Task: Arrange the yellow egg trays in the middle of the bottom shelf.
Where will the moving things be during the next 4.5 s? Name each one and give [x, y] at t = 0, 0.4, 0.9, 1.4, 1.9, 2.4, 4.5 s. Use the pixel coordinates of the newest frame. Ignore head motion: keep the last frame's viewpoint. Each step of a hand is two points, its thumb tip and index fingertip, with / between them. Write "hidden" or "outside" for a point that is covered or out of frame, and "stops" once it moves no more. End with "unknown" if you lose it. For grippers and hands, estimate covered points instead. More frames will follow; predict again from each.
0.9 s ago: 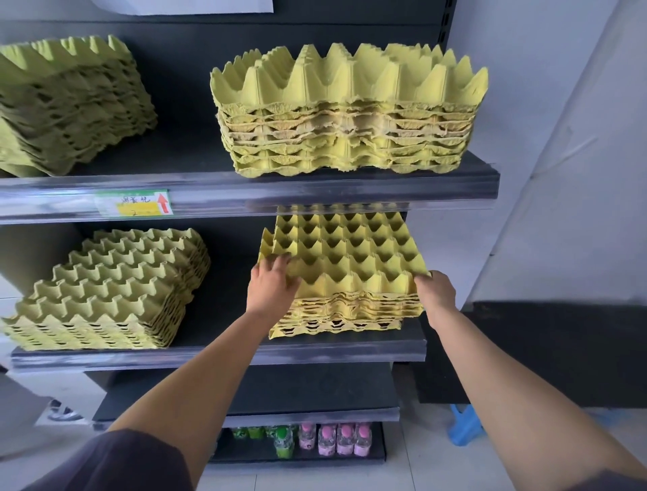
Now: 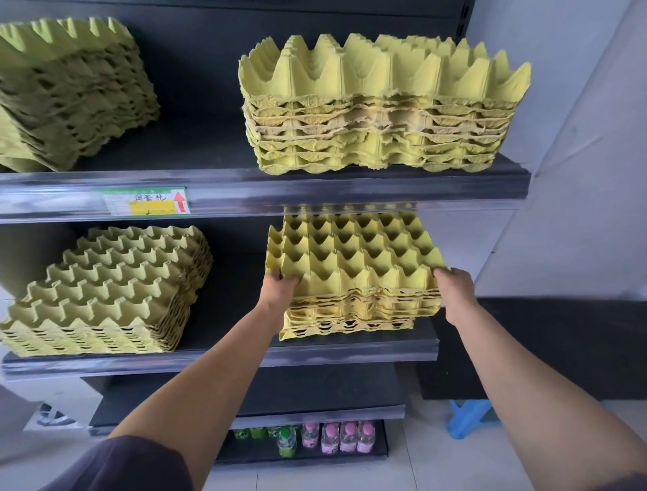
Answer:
stack of yellow egg trays: [358, 263] [354, 264] [361, 258] [342, 260] [335, 273] [335, 268] [360, 264]
left hand: [297, 278]/[294, 268] [301, 282]/[292, 282] [295, 272]/[287, 269] [271, 272]/[269, 270] [273, 290]/[269, 288] [271, 278]/[272, 279] [291, 277]/[279, 244]
right hand: [435, 274]/[431, 282] [429, 278]/[427, 283] [438, 261]/[434, 272] [416, 269]/[412, 280] [408, 282]/[401, 293] [409, 277]/[406, 286] [355, 270]/[376, 291]

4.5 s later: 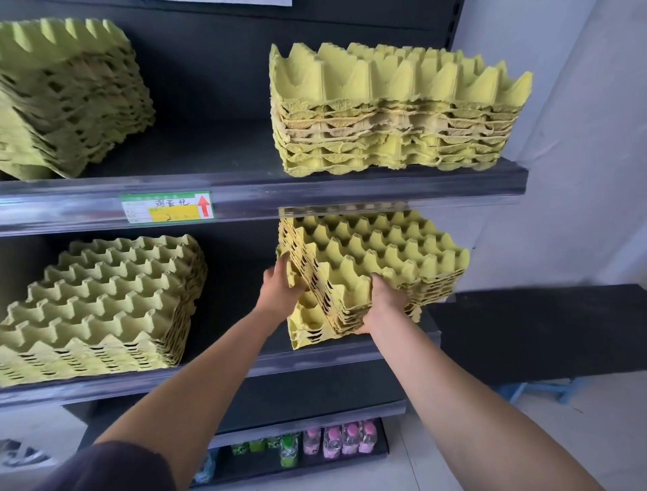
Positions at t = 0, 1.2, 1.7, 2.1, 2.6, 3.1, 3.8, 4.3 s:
stack of yellow egg trays: [369, 263] [365, 264] [365, 266] [362, 258] [356, 266] stops
left hand: [303, 279]/[288, 248] [349, 322]/[350, 292] [353, 309]/[356, 281] [355, 287]/[367, 266] [350, 300]/[365, 275] [345, 308]/[362, 286] [345, 300]/[351, 267] [344, 304]/[350, 268]
right hand: [364, 269]/[382, 289] [426, 238]/[412, 251] [416, 273]/[412, 282] [424, 265]/[427, 266] [421, 267]/[417, 273] [418, 280]/[408, 283] [374, 296]/[375, 269] [376, 295]/[376, 268]

